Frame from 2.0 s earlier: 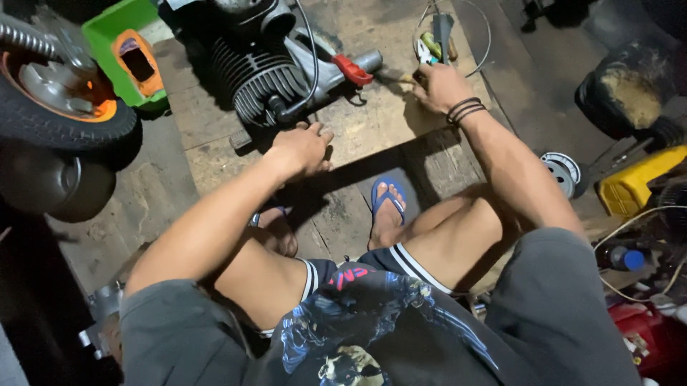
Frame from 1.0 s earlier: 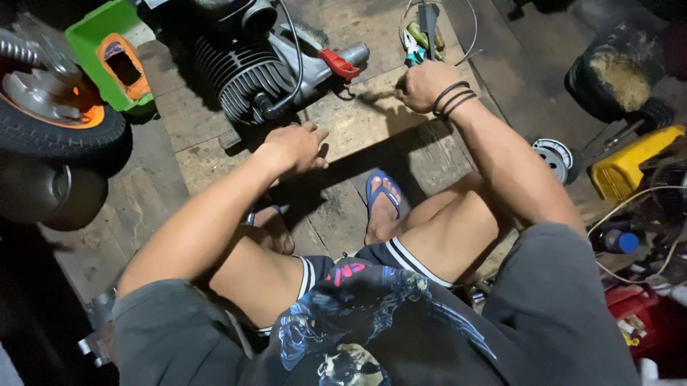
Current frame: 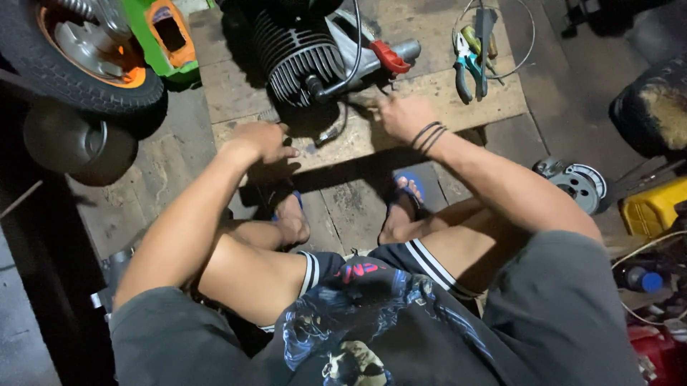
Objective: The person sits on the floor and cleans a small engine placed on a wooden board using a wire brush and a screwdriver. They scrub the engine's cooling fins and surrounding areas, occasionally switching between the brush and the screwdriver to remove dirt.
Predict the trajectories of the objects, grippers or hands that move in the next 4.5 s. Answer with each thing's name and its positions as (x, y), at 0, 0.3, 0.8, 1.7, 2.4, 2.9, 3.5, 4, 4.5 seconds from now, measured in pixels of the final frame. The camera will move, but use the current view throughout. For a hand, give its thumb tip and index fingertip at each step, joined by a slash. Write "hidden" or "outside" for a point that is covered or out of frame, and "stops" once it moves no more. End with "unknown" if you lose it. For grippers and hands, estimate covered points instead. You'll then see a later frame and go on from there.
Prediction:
small brush with wooden handle: (369, 102) (369, 104) (408, 91) (435, 68) (443, 57) (451, 46) (430, 69) (449, 93) (468, 119)
left hand: (297, 154)/(285, 134) (303, 154)/(294, 132) (317, 152)/(309, 128) (322, 153)/(310, 129) (327, 155)/(307, 143) (324, 156)/(310, 142) (333, 156)/(328, 129) (331, 157)/(328, 131) (345, 154)/(343, 126)
right hand: (389, 109)/(389, 109) (390, 112)/(389, 113) (428, 98)/(433, 104) (450, 74)/(454, 79) (472, 63)/(484, 86) (474, 37)/(479, 56) (442, 66)/(454, 75) (476, 80)/(489, 93) (483, 92)/(498, 113)

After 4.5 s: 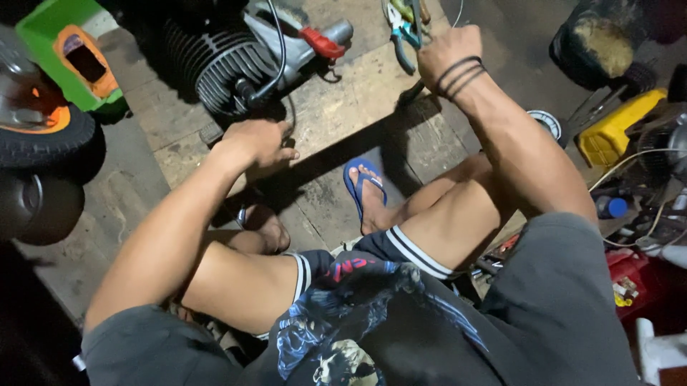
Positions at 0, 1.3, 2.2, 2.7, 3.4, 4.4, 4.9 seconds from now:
small brush with wooden handle: (414, 90) (425, 47) (447, 75) (424, 59) (485, 58) (487, 31) (483, 20)
left hand: (297, 154)/(290, 125) (321, 148)/(315, 117) (329, 145)/(324, 115) (326, 144)/(321, 116) (338, 148)/(332, 118) (340, 145)/(333, 116) (334, 144)/(328, 116)
right hand: (422, 60)/(441, 78) (433, 38)/(453, 38) (476, 62)/(485, 68) (449, 51)/(451, 62) (513, 40)/(517, 54) (495, 29)/(509, 28) (488, 14)/(512, 25)

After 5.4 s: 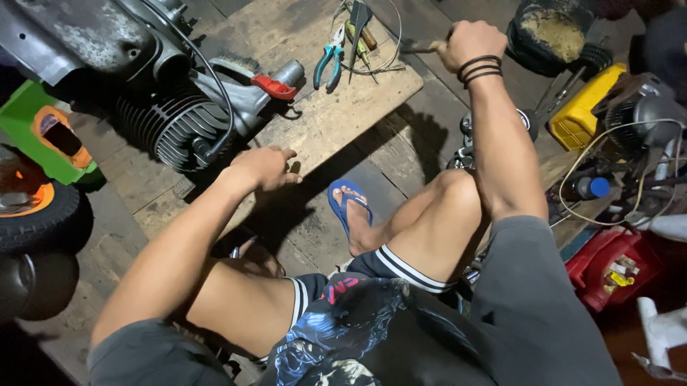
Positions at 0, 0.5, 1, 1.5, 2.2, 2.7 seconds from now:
small brush with wooden handle: (428, 46) (426, 37) (430, 37) (440, 29) (405, 61) (383, 84)
left hand: (301, 180)/(293, 153) (300, 181)/(290, 152) (290, 185)/(283, 154) (290, 185)/(283, 154) (356, 101)/(348, 93) (358, 49)/(341, 39)
right hand: (432, 40)/(459, 47) (438, 30)/(450, 31) (444, 43)/(449, 40) (453, 42)/(454, 31) (407, 55)/(409, 56) (431, 41)/(437, 35)

